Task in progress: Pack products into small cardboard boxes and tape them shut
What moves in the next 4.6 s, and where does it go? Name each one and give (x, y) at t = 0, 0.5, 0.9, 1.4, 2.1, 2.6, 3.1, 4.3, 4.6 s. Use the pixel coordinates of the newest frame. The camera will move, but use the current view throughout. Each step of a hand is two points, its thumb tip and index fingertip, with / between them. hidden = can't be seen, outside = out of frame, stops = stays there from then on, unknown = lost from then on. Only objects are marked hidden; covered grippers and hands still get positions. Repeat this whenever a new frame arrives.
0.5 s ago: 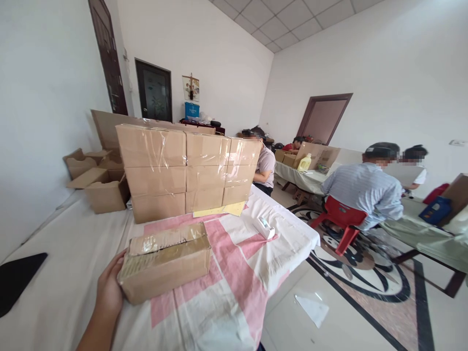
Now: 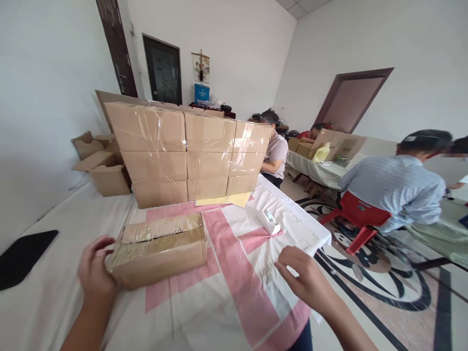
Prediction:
right hand: (278, 264)/(283, 278) (292, 192)/(286, 202) (283, 205)/(280, 209) (281, 206)/(279, 209) (275, 216)/(280, 202) (275, 216)/(272, 219) (272, 215)/(273, 219) (274, 221)/(275, 226) (273, 221)/(275, 225)

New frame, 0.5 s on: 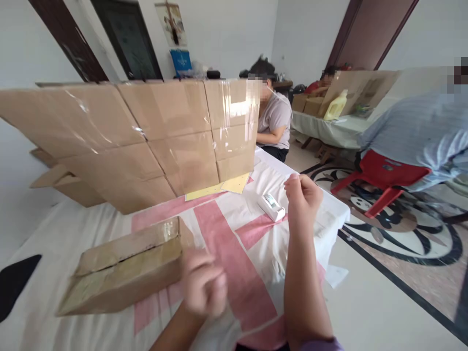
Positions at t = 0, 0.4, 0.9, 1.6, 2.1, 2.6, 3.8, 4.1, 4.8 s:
white tape dispenser: (271, 206) (273, 204) (272, 203) (270, 200) (270, 201) (270, 201) (267, 200) (267, 200) (261, 196)
right hand: (291, 175)/(285, 190) (285, 185)/(282, 191) (283, 187)/(281, 190) (276, 201)/(281, 183) (277, 199)/(274, 203) (273, 199)/(274, 203) (276, 205)/(278, 210) (275, 205)/(278, 210) (271, 199)/(273, 207)

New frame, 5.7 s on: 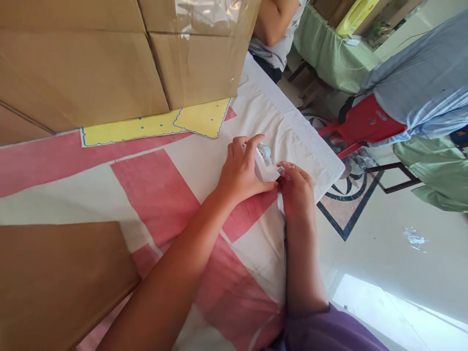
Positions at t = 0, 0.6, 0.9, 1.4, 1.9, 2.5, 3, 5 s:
white tape dispenser: (265, 163) (267, 169) (265, 176) (268, 180) (270, 181) (267, 182) (261, 173) (263, 178)
left hand: (272, 183)/(266, 138) (272, 187)/(267, 150) (272, 192)/(266, 159) (278, 196)/(267, 161) (278, 201)/(271, 166) (277, 200)/(271, 165) (263, 191)/(262, 158) (271, 199)/(263, 154)
right hand: (283, 167)/(285, 178) (292, 174)/(284, 181) (291, 187)/(285, 186) (285, 180)/(290, 186) (281, 194)/(293, 202) (278, 200)/(293, 207) (276, 185)/(284, 203) unknown

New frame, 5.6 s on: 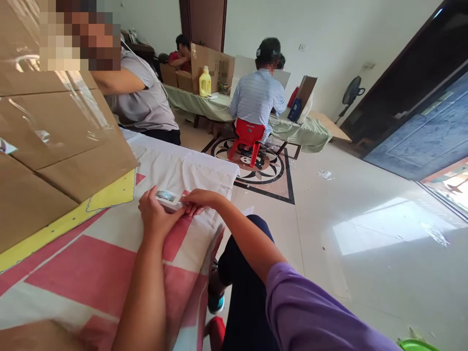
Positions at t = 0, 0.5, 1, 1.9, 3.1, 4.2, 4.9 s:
strip of clear tape: hidden hidden hidden hidden hidden (165, 204) (154, 211)
left hand: (182, 206)/(153, 186) (184, 206)/(155, 182) (183, 206)/(156, 182) (178, 206)/(152, 186) (178, 204)/(148, 188) (164, 205)/(164, 200) (151, 206)/(151, 207)
right hand: (177, 202)/(183, 209) (180, 200)/(190, 205) (178, 203)/(189, 204) (184, 206)/(186, 206) (187, 193)/(186, 191) (173, 209)/(168, 183) (163, 213)/(157, 195)

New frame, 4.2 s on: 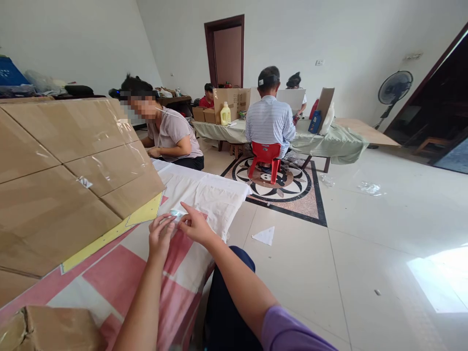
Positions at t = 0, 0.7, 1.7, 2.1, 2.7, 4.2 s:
strip of clear tape: (174, 221) (166, 227) (162, 237) (162, 238) (164, 239) (139, 252)
left hand: (172, 222)/(175, 218) (163, 222)/(165, 224) (154, 224)/(155, 229) (157, 224)/(156, 228) (166, 224)/(156, 229) (113, 242)/(119, 239)
right hand: (180, 225)/(178, 203) (173, 229)/(171, 213) (164, 247)/(163, 241) (163, 247)/(162, 242) (162, 248)/(161, 246) (149, 253)/(158, 252)

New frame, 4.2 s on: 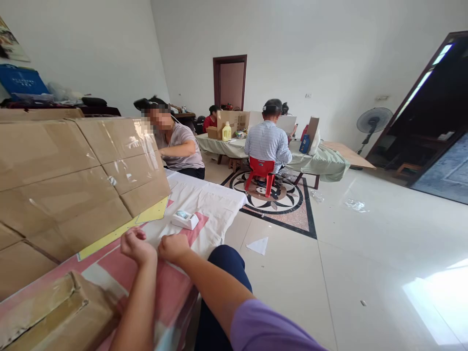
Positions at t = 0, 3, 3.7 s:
small taped cardboard box: (62, 315) (66, 312) (88, 300)
strip of clear tape: (152, 242) (86, 267) (77, 266)
left hand: (135, 230)/(139, 228) (38, 333)/(38, 317) (56, 316)/(17, 309)
right hand: (159, 245)/(165, 245) (117, 234)/(115, 235) (119, 230)/(121, 239)

